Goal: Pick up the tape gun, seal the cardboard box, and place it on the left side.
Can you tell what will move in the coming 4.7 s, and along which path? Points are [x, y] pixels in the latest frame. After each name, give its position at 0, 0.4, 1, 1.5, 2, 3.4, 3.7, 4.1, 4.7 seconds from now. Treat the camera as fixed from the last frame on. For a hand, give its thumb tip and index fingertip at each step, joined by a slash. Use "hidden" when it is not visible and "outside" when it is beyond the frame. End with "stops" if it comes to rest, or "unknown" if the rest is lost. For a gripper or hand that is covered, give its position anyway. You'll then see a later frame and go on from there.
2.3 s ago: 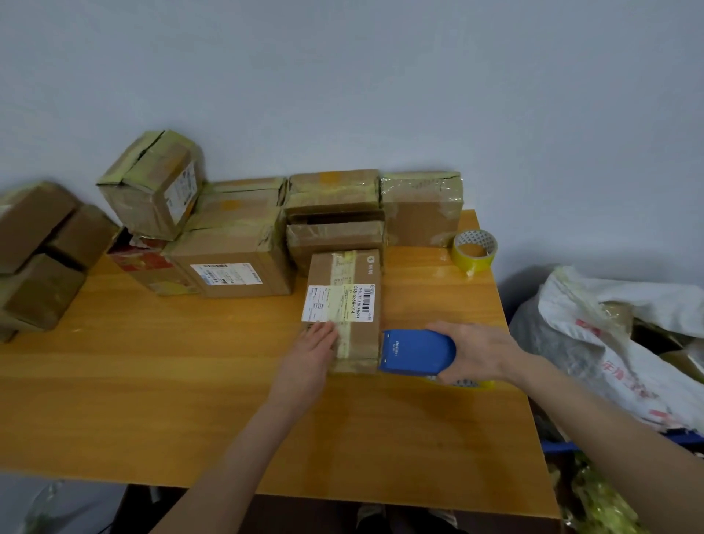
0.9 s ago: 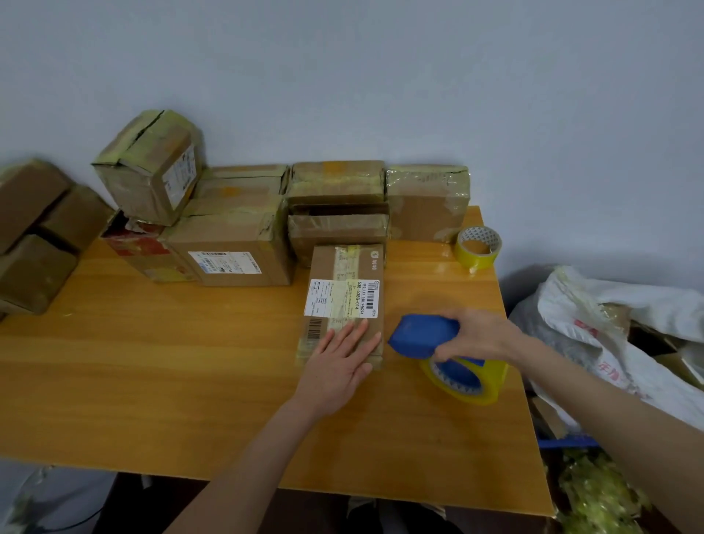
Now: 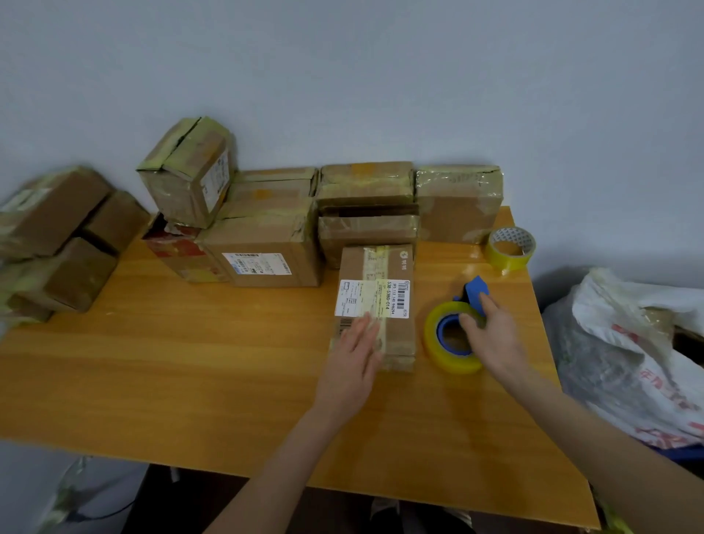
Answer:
flat cardboard box with white label: [374, 305] [373, 304] [373, 303] [374, 301] [373, 301] [346, 329] [374, 309] stops
left hand: [383, 347]/[375, 316] [355, 339]/[330, 318] [342, 353]/[333, 339] [370, 359]/[337, 303] [369, 339]/[348, 324] [323, 342]/[302, 313] [354, 327]/[345, 295] [385, 369]/[384, 318] [375, 368]/[383, 320]
right hand: [462, 313]/[479, 295] [385, 346]/[423, 311] [399, 357]/[415, 314] [382, 354]/[405, 320] [384, 341]/[417, 309] [377, 339]/[398, 314] [404, 331]/[418, 314] [471, 335]/[485, 348] [456, 318]/[463, 316]

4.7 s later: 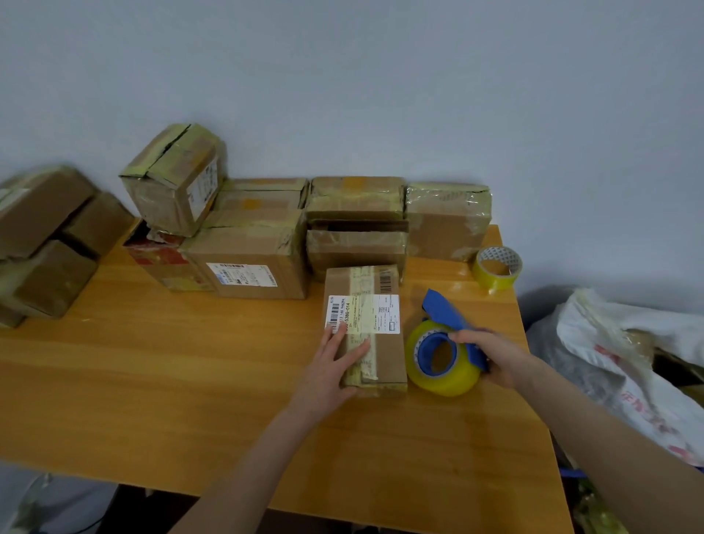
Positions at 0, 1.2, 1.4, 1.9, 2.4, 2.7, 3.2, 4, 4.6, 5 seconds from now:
blue tape gun with yellow tape roll: [445, 348] [422, 351] [416, 358] [467, 376] [464, 375] [451, 381] [449, 384] [471, 394] [474, 407] [472, 350]
left hand: [360, 387]/[370, 338] [359, 334]/[361, 338] [354, 343]/[357, 350] [308, 363]/[310, 371] [316, 367]/[316, 380] [303, 362]/[305, 375] [309, 363]/[317, 347] [377, 403]/[390, 359] [375, 405]/[392, 362] [388, 399]/[395, 356]
right hand: [443, 338]/[450, 336] [441, 385]/[417, 325] [437, 393]/[407, 331] [492, 411]/[459, 350] [488, 403]/[457, 351] [470, 406]/[447, 350] [465, 409]/[448, 351] [478, 414]/[459, 369] [464, 418]/[462, 392] [460, 339]/[477, 326]

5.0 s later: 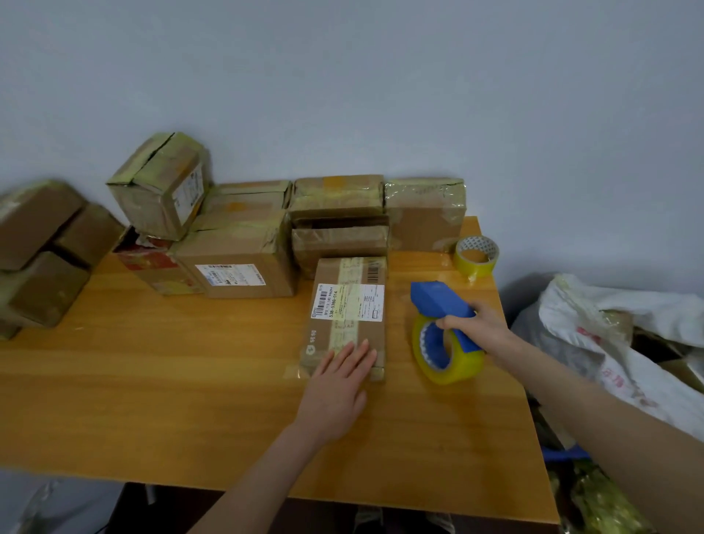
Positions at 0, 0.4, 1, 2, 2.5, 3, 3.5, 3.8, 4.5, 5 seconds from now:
blue tape gun with yellow tape roll: [445, 334] [430, 331] [441, 330] stops
flat cardboard box with white label: [347, 315] [345, 317] [342, 318] [342, 315] [343, 312] [343, 313] [345, 314] [343, 311] [275, 333] outside
left hand: [368, 383]/[374, 343] [297, 357]/[301, 331] [334, 378]/[315, 338] [310, 367]/[304, 355] [342, 369]/[305, 317] [337, 359]/[306, 320] [326, 344]/[317, 342] [310, 321]/[296, 316] [234, 370]/[231, 346] outside
right hand: [435, 324]/[451, 312] [442, 307]/[443, 323] [341, 398]/[353, 360] [370, 368]/[386, 326] [343, 361]/[368, 317] [347, 356]/[379, 312] [351, 351]/[378, 323] [356, 342]/[379, 334] [301, 390]/[324, 366] [34, 338]/[78, 294]

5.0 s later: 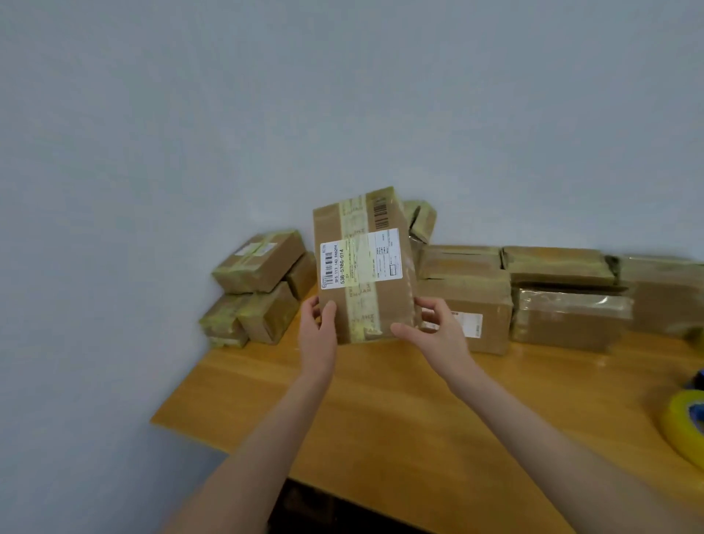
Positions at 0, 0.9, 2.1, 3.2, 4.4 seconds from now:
flat cardboard box with white label: [363, 265] [273, 361] [248, 392] [215, 365] [215, 365]
small cardboard box with yellow-taped flaps: [419, 224] [419, 224] [419, 224] [419, 224] [473, 252]
left hand: [329, 302]/[325, 296] [223, 356]/[220, 349] [194, 371]/[189, 372] [292, 309]/[291, 292] [421, 208]/[403, 200]
right hand: [389, 328]/[409, 302] [250, 397]/[283, 359] [217, 390]/[241, 383] [313, 316]/[333, 302] [501, 254]/[518, 243]

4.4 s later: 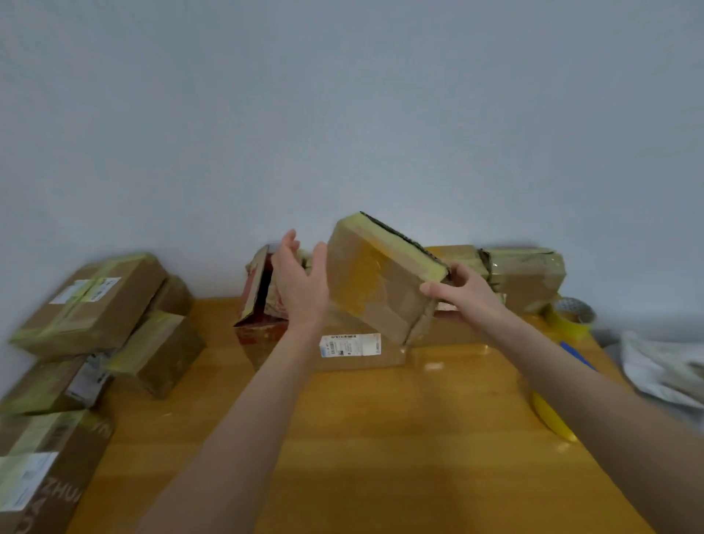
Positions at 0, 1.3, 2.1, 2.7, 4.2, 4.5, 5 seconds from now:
blue tape gun with yellow tape roll: [561, 399] [561, 399] [565, 403] [545, 398] [506, 385] [495, 388] [513, 391]
small cardboard box with yellow-taped flaps: [383, 277] [494, 421] [510, 422] [511, 417] [516, 443] stops
left hand: [318, 242]/[294, 230] [492, 434]/[445, 387] [505, 445]/[494, 407] [508, 442]/[487, 405] [470, 390]/[471, 399] [446, 384]/[451, 389] [413, 398]/[417, 408]
right hand: [416, 289]/[429, 268] [524, 453]/[504, 388] [569, 382]/[578, 360] [579, 396]/[589, 385] [565, 424]/[540, 375] [553, 421]/[528, 373] [564, 423]/[537, 372]

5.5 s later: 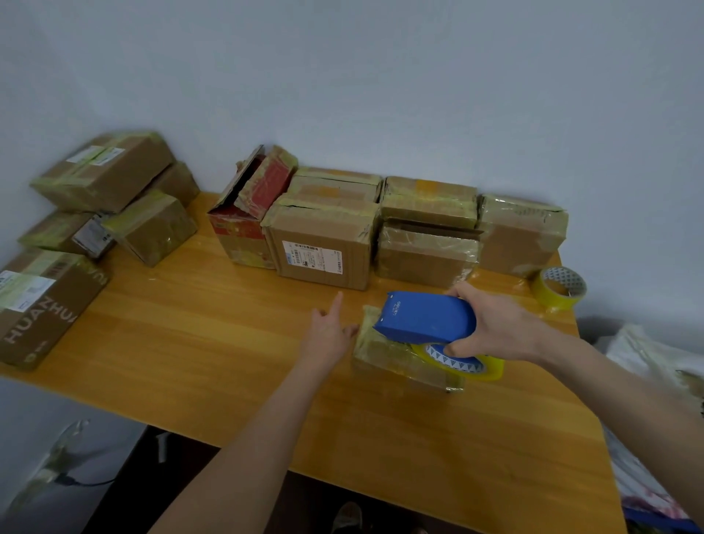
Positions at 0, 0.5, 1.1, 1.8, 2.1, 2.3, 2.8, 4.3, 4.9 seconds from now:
blue tape gun with yellow tape roll: [438, 330] [436, 331] [463, 338] [461, 336] [493, 345] [480, 338] [486, 347] [510, 363] [525, 364]
small cardboard box with yellow-taped flaps: [403, 355] [407, 356] [414, 353] [414, 350] [413, 348] [410, 342] [412, 344] [412, 342] [432, 346]
left hand: [354, 323]/[339, 290] [380, 363]/[382, 321] [390, 336]/[386, 310] [395, 339]/[392, 308] [394, 339]/[390, 307] [387, 330]/[380, 298] [410, 341]/[405, 307] [426, 339]/[421, 306] [452, 354]/[440, 317]
right hand: [441, 353]/[439, 305] [438, 353]/[435, 303] [474, 355]/[465, 312] [459, 349]/[451, 296] [498, 357]/[484, 307] [483, 354]/[475, 305] [488, 366]/[477, 314] [515, 381]/[506, 338] [532, 387]/[511, 331]

